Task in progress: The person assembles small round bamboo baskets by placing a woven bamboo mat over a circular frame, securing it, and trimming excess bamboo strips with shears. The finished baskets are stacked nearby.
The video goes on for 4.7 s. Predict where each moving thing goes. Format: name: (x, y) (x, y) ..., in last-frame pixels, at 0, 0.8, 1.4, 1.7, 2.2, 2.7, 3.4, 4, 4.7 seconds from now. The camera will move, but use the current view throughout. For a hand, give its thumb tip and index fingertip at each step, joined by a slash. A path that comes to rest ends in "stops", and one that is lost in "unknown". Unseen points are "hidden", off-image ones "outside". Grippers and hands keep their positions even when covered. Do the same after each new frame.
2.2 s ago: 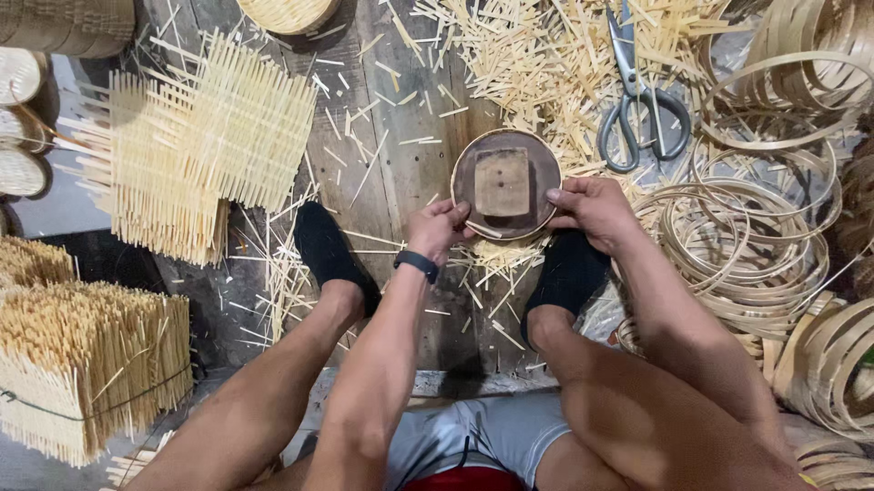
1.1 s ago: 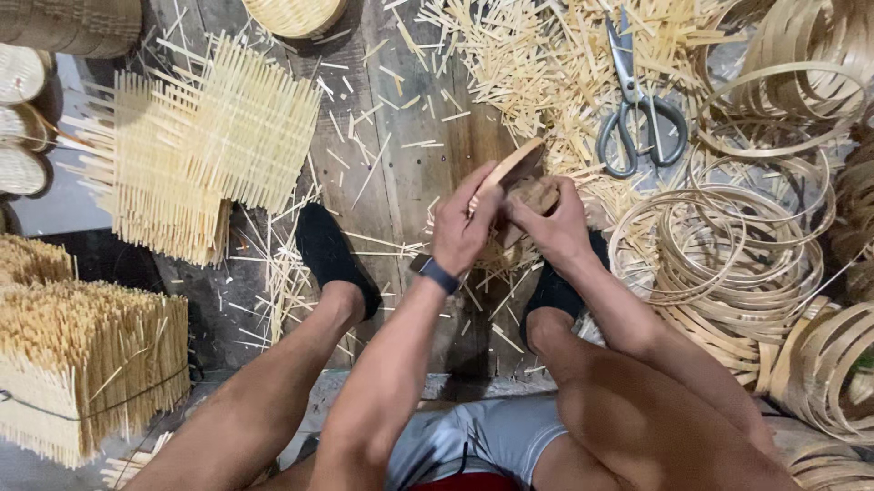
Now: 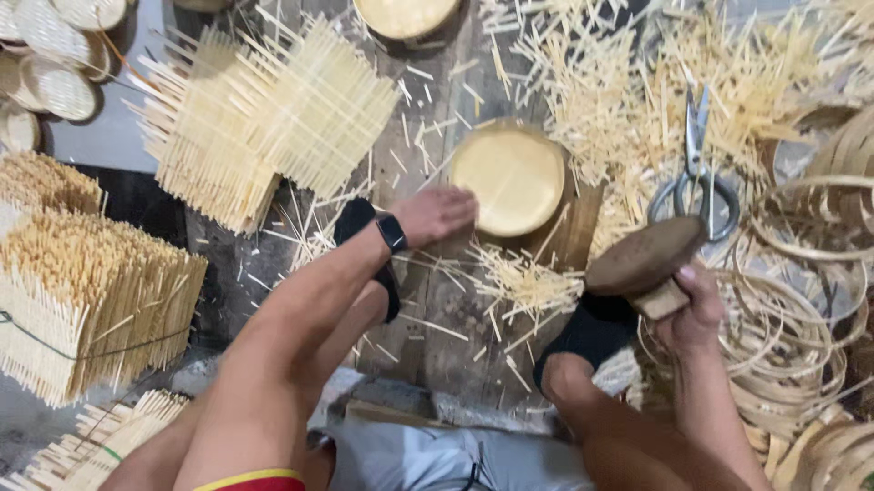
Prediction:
round wooden mold with block handle: (646, 261) (645, 261) (543, 216) (544, 216) hidden hidden hidden hidden hidden
small round bamboo basket: (507, 179) outside outside stops
woven bamboo mat: (325, 109) (325, 109) (325, 109) (336, 98) (491, 173) (539, 211) (531, 213) (542, 290) (542, 290)
bamboo rim hoop: hidden hidden hidden hidden hidden hidden outside (797, 208) (605, 409)
left hand: (453, 214)/(480, 203) (437, 50)/(432, 13) (388, 145)/(345, 142) (318, 149)/(311, 153) (409, 201)/(413, 190) (474, 218)/(466, 201) (465, 213)/(445, 186) (640, 253)/(667, 215) (582, 210)/(575, 303)
right hand: (686, 271)/(663, 244) (677, 274)/(659, 239) (587, 229)/(581, 238) (596, 240)/(587, 252) (665, 213)/(613, 216) (586, 238)/(597, 224) outside outside (585, 337)/(590, 332)

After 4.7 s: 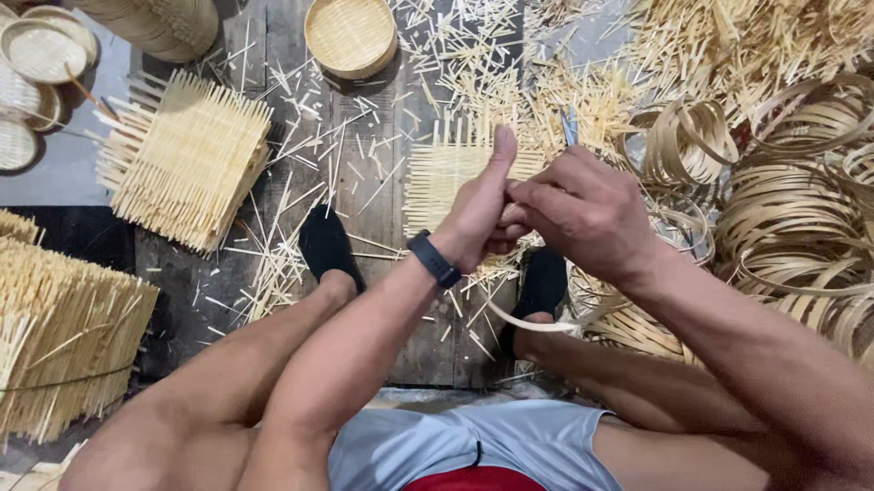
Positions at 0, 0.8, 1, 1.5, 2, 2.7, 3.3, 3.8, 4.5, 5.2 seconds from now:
woven bamboo mat: (451, 184) (451, 184) (451, 184) (451, 184) (451, 184) (451, 184) (451, 184) (487, 200) (489, 195) (491, 207)
bamboo rim hoop: (539, 266) (508, 194) (501, 196) (477, 174) (474, 205) (470, 210) (472, 217) (481, 223) stops
left hand: (496, 129)/(503, 203) (426, 127)/(448, 138) (446, 129)/(440, 152) (415, 144)/(420, 151) (428, 203)/(423, 197) (427, 208)/(421, 198) (427, 213)/(421, 203) (479, 178)/(481, 172) (476, 178)/(476, 174) (474, 178)/(472, 173)
right hand: (515, 205)/(518, 196) (589, 128)/(551, 146) (584, 137)/(547, 162) (528, 175)/(534, 165) (517, 203)/(522, 196) (514, 207)/(521, 203) (513, 215)/(520, 211) (469, 258)/(465, 275) (466, 261)/(462, 278) (472, 263)/(472, 260)

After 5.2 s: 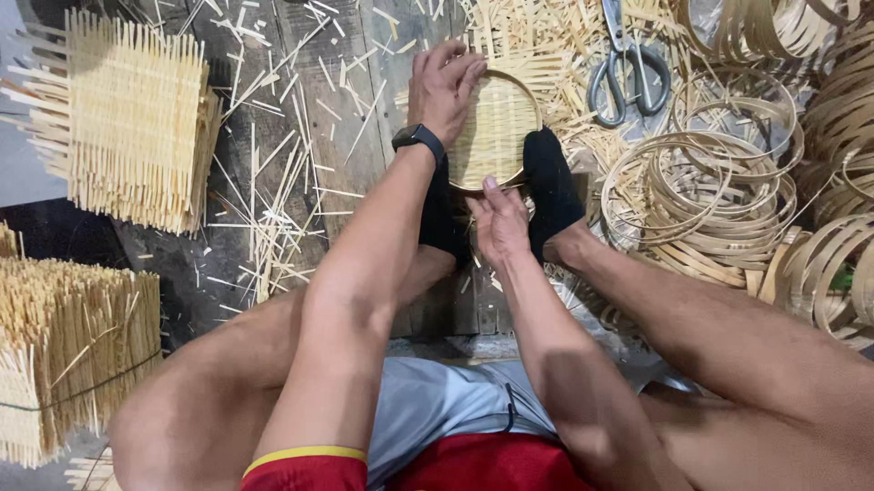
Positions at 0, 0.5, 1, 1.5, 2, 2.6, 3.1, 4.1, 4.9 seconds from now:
round wooden mold with block handle: hidden hidden hidden (461, 64) (461, 103) (474, 92) (482, 102) (504, 122) (487, 115)
woven bamboo mat: (492, 131) (492, 115) (493, 120) (472, 63) (477, 82) (487, 74) (488, 82) (501, 107) (489, 102)
bamboo rim hoop: (489, 131) (489, 125) (489, 137) (463, 71) (460, 108) (474, 99) (478, 104) (493, 123) (482, 116)
large metal shears: (623, 49) (623, 49) (623, 49) (623, 49) (616, 29) (606, 93) (576, 83) (558, 72) (566, 76)
left hand: (481, 67)/(478, 59) (476, 58)/(478, 59) (479, 68)/(471, 82) (448, 127)/(455, 111) (503, 113)/(418, 66) (495, 110)/(439, 61) (502, 136)/(463, 61) (483, 153)/(519, 88) (505, 146)/(464, 77)
right hand: (490, 180)/(491, 175) (481, 183)/(481, 203) (522, 91)/(530, 109) (737, 6)/outside (597, 105)/(630, 76) (556, 134)/(558, 145) (568, 126)/(601, 100) (569, 105)/(593, 84) (579, 108)/(602, 86)

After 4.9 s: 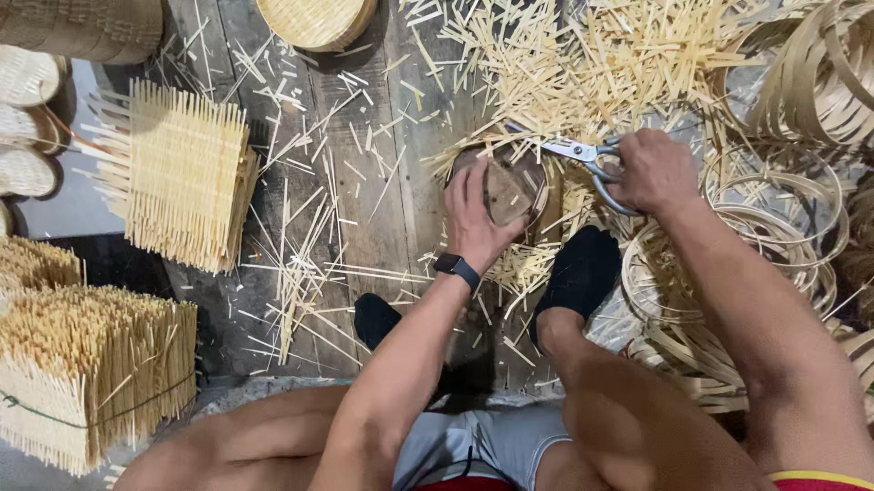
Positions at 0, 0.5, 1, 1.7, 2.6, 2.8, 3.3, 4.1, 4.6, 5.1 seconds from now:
round wooden mold with block handle: (503, 187) (501, 181) (495, 186) (491, 179) (501, 185) (516, 199) (516, 199) (521, 204) (519, 195) (540, 218)
woven bamboo mat: (498, 187) (497, 183) (491, 188) (488, 181) (498, 188) (512, 194) (521, 203) (522, 206) (514, 194) (495, 195)
bamboo rim hoop: (498, 187) (497, 183) (491, 188) (488, 181) (498, 188) (512, 194) (521, 202) (522, 206) (514, 194) (495, 195)
large metal shears: (587, 154) (578, 154) (578, 158) (571, 154) (593, 134) (670, 111) (672, 122) stops
left hand: (520, 218)/(480, 155) (513, 226)/(493, 158) (499, 218)/(482, 154) (519, 215)/(510, 165) (500, 232)/(526, 196) (492, 170)/(463, 140) (500, 164)/(491, 154) (479, 213)/(487, 214) (484, 218)/(484, 202) (463, 166)/(461, 164)
right hand: (607, 175)/(635, 153) (601, 169)/(623, 153) (590, 183)/(627, 161) (599, 169)/(612, 150) (607, 167)/(628, 159) (638, 159)/(706, 131) (568, 190)/(574, 192) (567, 213)/(569, 219) (564, 218)/(564, 215) (533, 243)/(564, 190)

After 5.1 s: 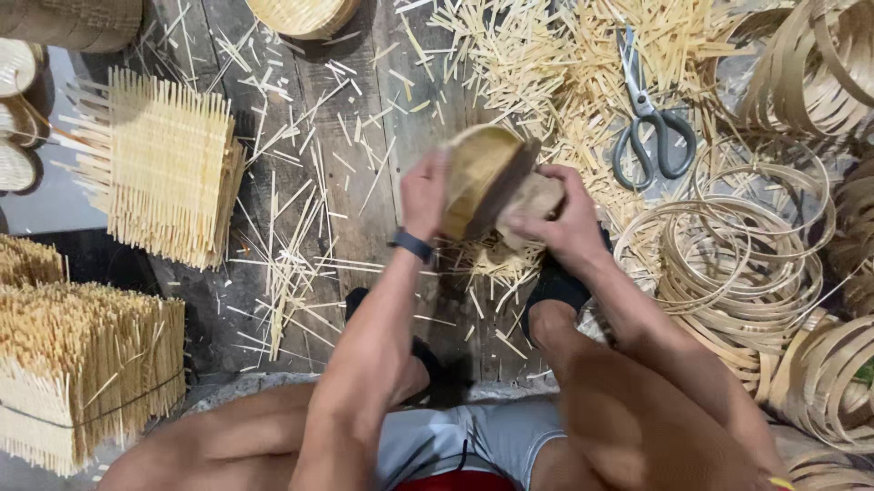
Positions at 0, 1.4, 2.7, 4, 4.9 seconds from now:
round wooden mold with block handle: (519, 198) (618, 159) (503, 167) hidden hidden
woven bamboo mat: (475, 177) outside outside stops
bamboo rim hoop: (475, 177) outside outside stops
woven bamboo mat: (168, 166) (168, 166) (228, 155) (463, 169) (476, 170)
left hand: (443, 149)/(441, 149) (315, 30)/(324, 15) (275, 210)/(269, 192) (413, 184)/(404, 177) (411, 76)/(475, 101)
right hand: (512, 222)/(543, 170) (640, 167)/(617, 153) (567, 195)/(560, 198) (520, 172)/(527, 164) (655, 215)/(602, 202)

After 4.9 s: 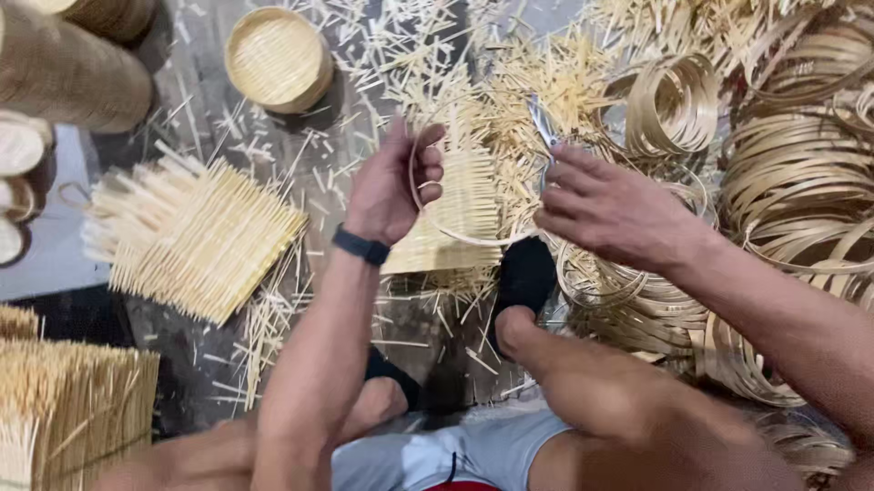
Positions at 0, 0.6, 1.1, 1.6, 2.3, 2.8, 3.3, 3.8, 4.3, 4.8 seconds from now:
woven bamboo mat: (451, 211) (451, 211) (451, 211) (451, 211) (451, 211) (451, 211) (454, 213) (444, 213) (439, 206) (433, 221)
bamboo rim hoop: (475, 191) (459, 239) (444, 207) (447, 207) (448, 213) (444, 220) (456, 215) (447, 213) (441, 204) (429, 226)
large metal shears: (549, 140) (549, 140) (549, 140) (549, 140) (549, 140) (549, 140) (549, 140) (549, 140) (549, 140) (559, 164)
left hand: (391, 125)/(437, 142) (389, 175)/(385, 208) (393, 201)/(389, 193) (402, 209)/(395, 204) (404, 223)/(395, 216) (401, 214)/(395, 215) (435, 173)/(439, 171) (434, 163)/(435, 164) (439, 191)/(429, 172) (406, 243)/(396, 227)
right hand: (579, 209)/(540, 203) (501, 141)/(530, 181) (489, 192)/(493, 187) (492, 193)/(494, 186) (486, 195)/(492, 188) (479, 200)/(485, 193) (452, 262)/(455, 277) (452, 153)/(460, 158) (558, 122)/(574, 133) (564, 210)/(581, 191)

